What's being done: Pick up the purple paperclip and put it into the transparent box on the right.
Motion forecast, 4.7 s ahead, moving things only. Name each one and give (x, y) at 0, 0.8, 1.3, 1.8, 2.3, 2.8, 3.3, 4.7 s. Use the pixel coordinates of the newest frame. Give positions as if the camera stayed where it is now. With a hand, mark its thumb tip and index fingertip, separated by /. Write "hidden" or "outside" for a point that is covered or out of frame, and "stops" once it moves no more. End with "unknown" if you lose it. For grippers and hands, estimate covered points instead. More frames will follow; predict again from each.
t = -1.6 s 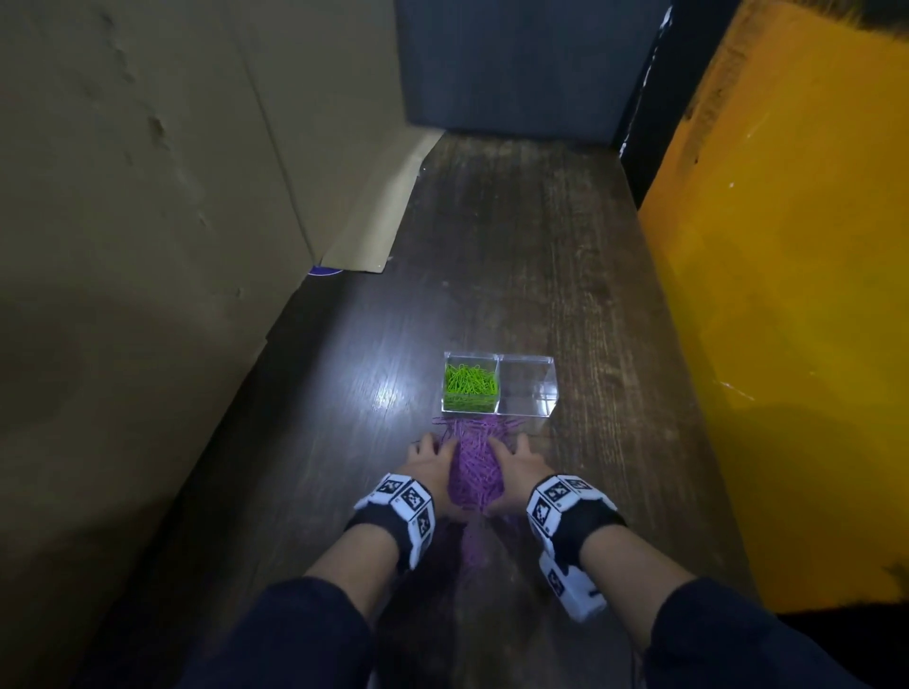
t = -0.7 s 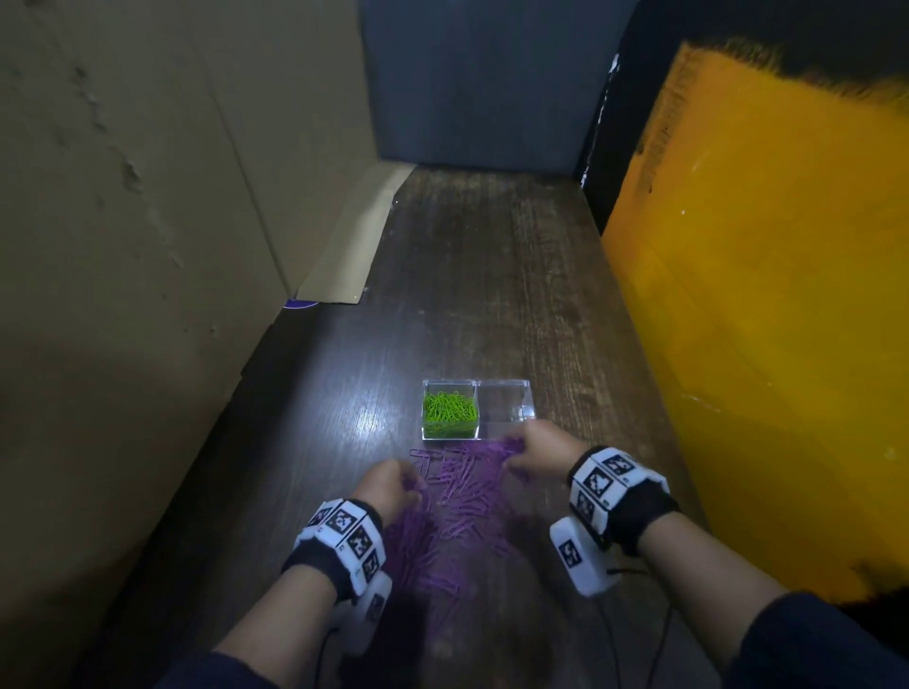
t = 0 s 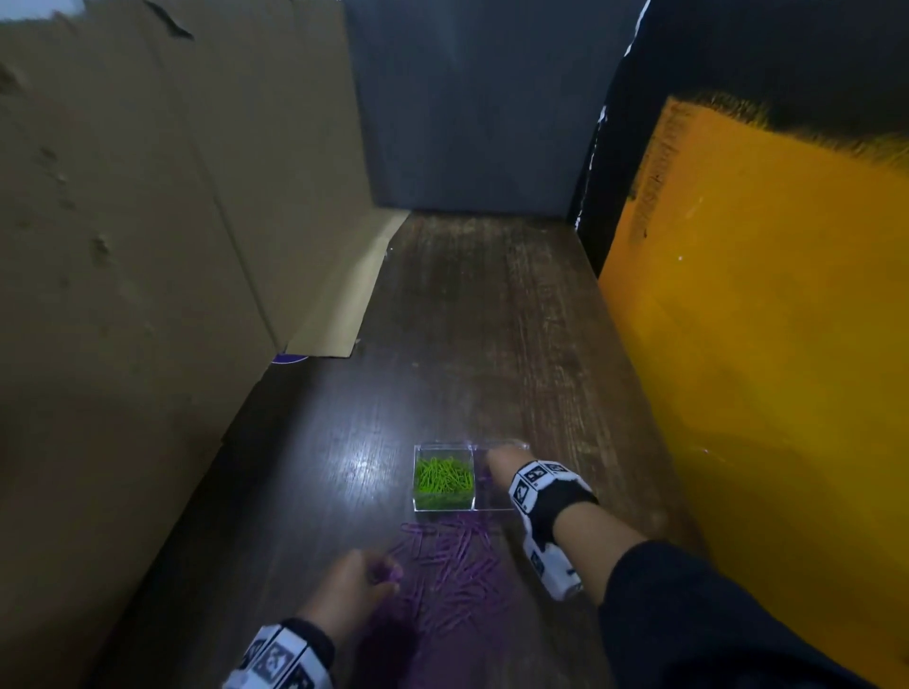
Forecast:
left hand: (393, 587)/(401, 587) (459, 480)/(463, 478) (514, 468)/(514, 467) (504, 447)/(494, 451) (442, 439)/(440, 443) (446, 445)/(432, 447) (442, 464)/(432, 462) outside/(400, 643)
right hand: (493, 490)/(489, 481) (510, 477)/(497, 473) (534, 576)/(526, 579) (534, 535)/(518, 524) (486, 498)/(479, 478) (507, 508)/(500, 497) (512, 533)/(489, 522) (502, 524)/(495, 517)

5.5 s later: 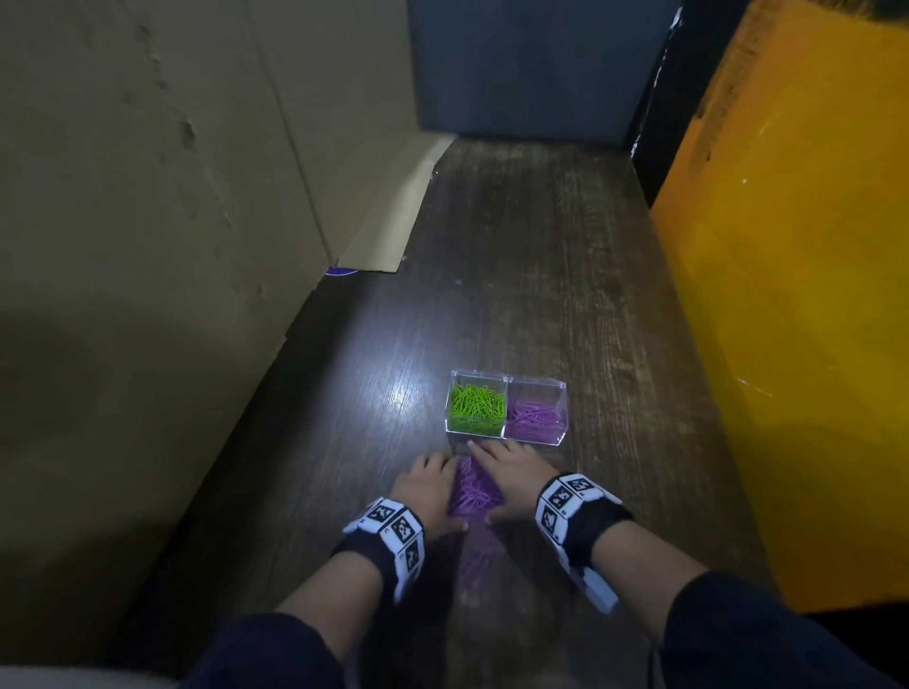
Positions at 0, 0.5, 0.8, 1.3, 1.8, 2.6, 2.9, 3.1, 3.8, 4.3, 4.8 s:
bunch of purple paperclips: (474, 490) (460, 480) (497, 494) (505, 500) (505, 500) (505, 500) (505, 500) (505, 500) (489, 516) (477, 499) (488, 501)
left hand: (470, 523)/(458, 450) (450, 481)/(440, 464) (440, 472)/(438, 460) (434, 440)/(443, 430) (447, 433)/(454, 429) (528, 408)/(537, 405) (522, 394)/(521, 379) (417, 420)/(414, 411) (491, 579)/(461, 492) (448, 506)/(451, 491) (440, 466)/(434, 471)
right hand: (483, 519)/(469, 436) (481, 480)/(477, 464) (497, 455)/(492, 445) (539, 391)/(534, 385) (538, 397)/(517, 397) (540, 501)/(536, 490) (642, 497)/(666, 484) (617, 502)/(624, 506) (494, 532)/(496, 454) (491, 502)/(490, 475) (513, 464)/(509, 466)

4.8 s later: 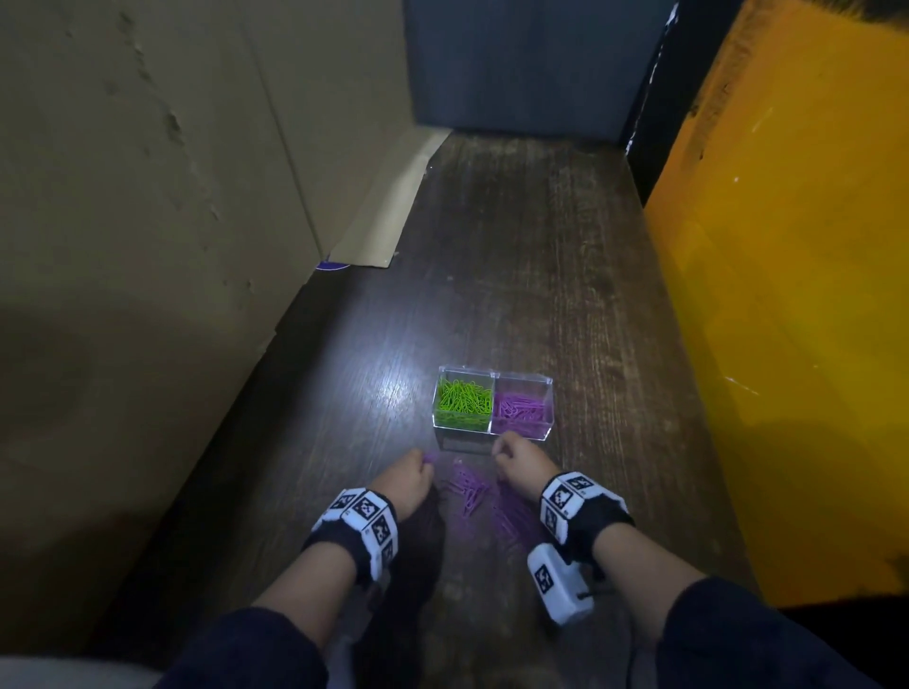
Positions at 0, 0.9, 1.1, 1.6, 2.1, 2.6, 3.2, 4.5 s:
bunch of purple paperclips: (476, 493) (476, 493) (465, 494) (453, 483) (469, 488) (469, 488) (469, 488) (461, 495)
left hand: (427, 461)/(421, 465) (406, 475)/(404, 486) (442, 534)/(409, 480) (423, 488)/(413, 481) (416, 471)/(421, 458) (431, 412)/(433, 421) (463, 376)/(470, 396) (458, 558)/(454, 481)
right hand: (499, 459)/(494, 462) (481, 514)/(533, 488) (455, 528)/(510, 462) (466, 492)/(477, 470) (493, 465)/(494, 463) (524, 404)/(522, 398) (530, 404)/(524, 405) (477, 515)/(480, 461)

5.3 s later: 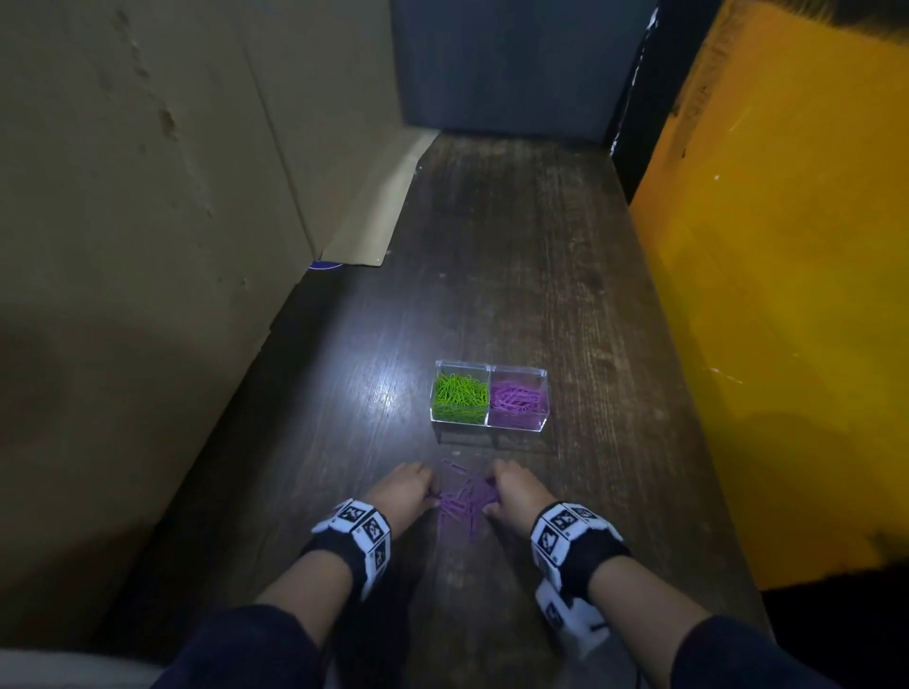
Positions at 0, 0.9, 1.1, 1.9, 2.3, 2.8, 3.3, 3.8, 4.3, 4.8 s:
bunch of purple paperclips: (463, 501) (472, 489) (478, 480) (461, 510) (465, 503) (450, 476) (383, 439) (419, 446) (424, 444) (410, 435)
left hand: (437, 496)/(431, 483) (474, 488)/(468, 449) (473, 483)/(477, 449) (456, 540)/(450, 484) (467, 518)/(470, 471) (453, 479)/(435, 470) (388, 444)/(384, 447) (423, 448)/(410, 456) (428, 447)/(416, 454) (417, 440)/(400, 464)
right hand: (483, 507)/(490, 478) (489, 481)/(505, 476) (490, 487)/(496, 486) (500, 532)/(512, 537) (532, 487)/(524, 482) (471, 507)/(481, 503) (459, 437)/(439, 416) (491, 477)/(493, 474) (504, 351)/(493, 354) (507, 388)/(504, 373)

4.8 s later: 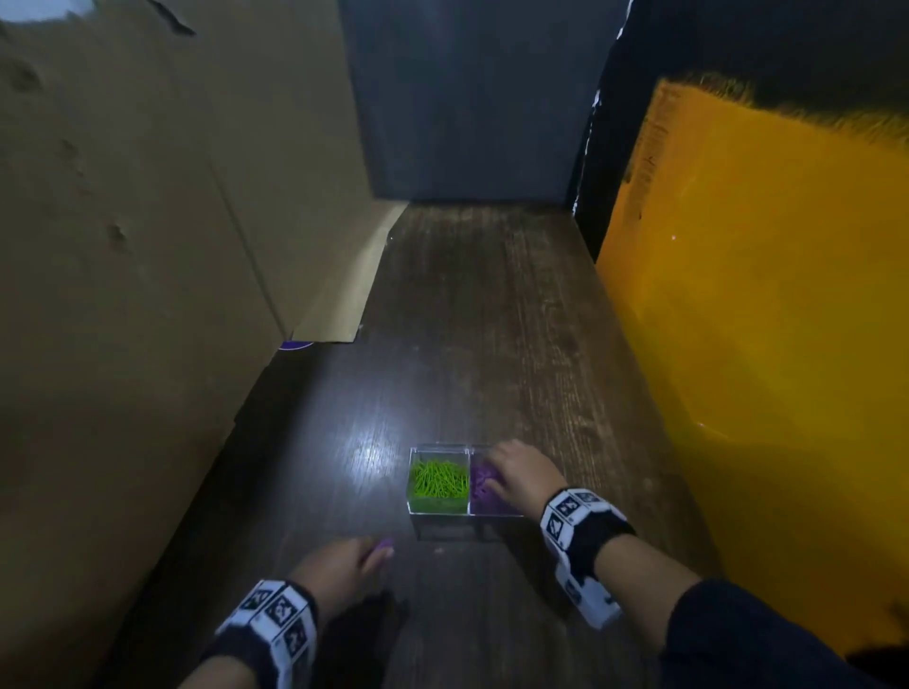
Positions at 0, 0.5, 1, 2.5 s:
transparent two-compartment box: (469, 480) (469, 480) (469, 480) (475, 505)
bunch of purple paperclips: (384, 546) (448, 511) (507, 480) (506, 509)
left hand: (393, 547)/(375, 577) (442, 476)/(434, 498) (507, 461)/(506, 458) (412, 470)/(421, 473)
right hand: (487, 476)/(484, 457) (481, 486)/(479, 478) (518, 500)/(515, 460) (537, 470)/(529, 492)

